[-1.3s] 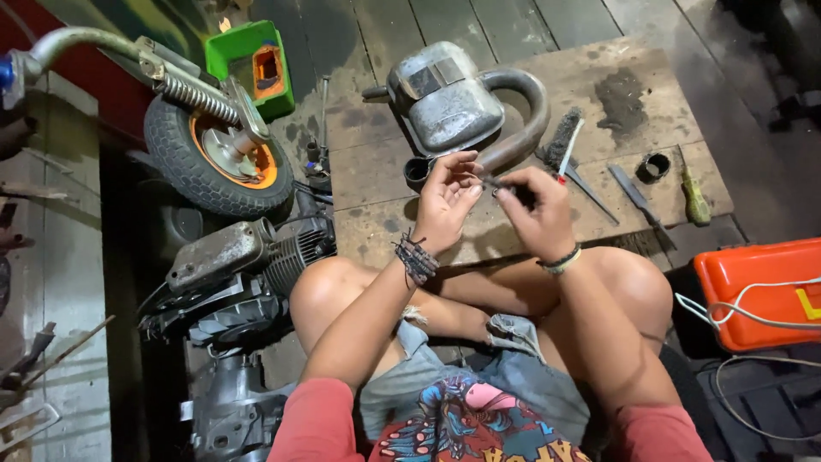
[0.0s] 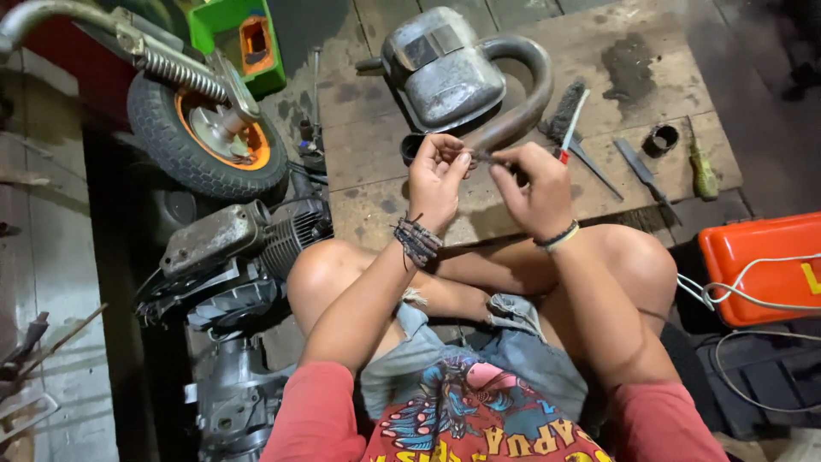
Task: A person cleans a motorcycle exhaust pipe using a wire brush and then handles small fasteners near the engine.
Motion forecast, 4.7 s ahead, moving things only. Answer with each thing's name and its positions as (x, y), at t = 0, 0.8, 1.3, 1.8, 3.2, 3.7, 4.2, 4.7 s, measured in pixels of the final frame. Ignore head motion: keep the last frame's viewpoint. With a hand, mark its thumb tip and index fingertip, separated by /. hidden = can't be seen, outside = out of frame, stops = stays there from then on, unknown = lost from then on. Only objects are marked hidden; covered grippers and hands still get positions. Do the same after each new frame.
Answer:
small metal nut: (470, 153) (485, 161) (483, 153) stops
small dark piece of abrasive: (495, 160) (502, 157) (510, 153) (517, 146) (503, 158) (506, 161) (520, 148) (502, 162)
left hand: (465, 154)/(459, 144) (479, 166)/(476, 144) (472, 157)/(473, 140) (468, 157)/(472, 145) (472, 159)/(473, 148) (470, 157)/(464, 137) (473, 158)/(473, 149) (471, 156)/(477, 147)
right hand: (495, 166)/(493, 155) (493, 165)/(495, 160) (515, 156)/(506, 153) (520, 148)/(520, 149) (503, 161)/(502, 160) (508, 161)/(505, 160) (526, 149)/(522, 150) (503, 164)/(501, 161)

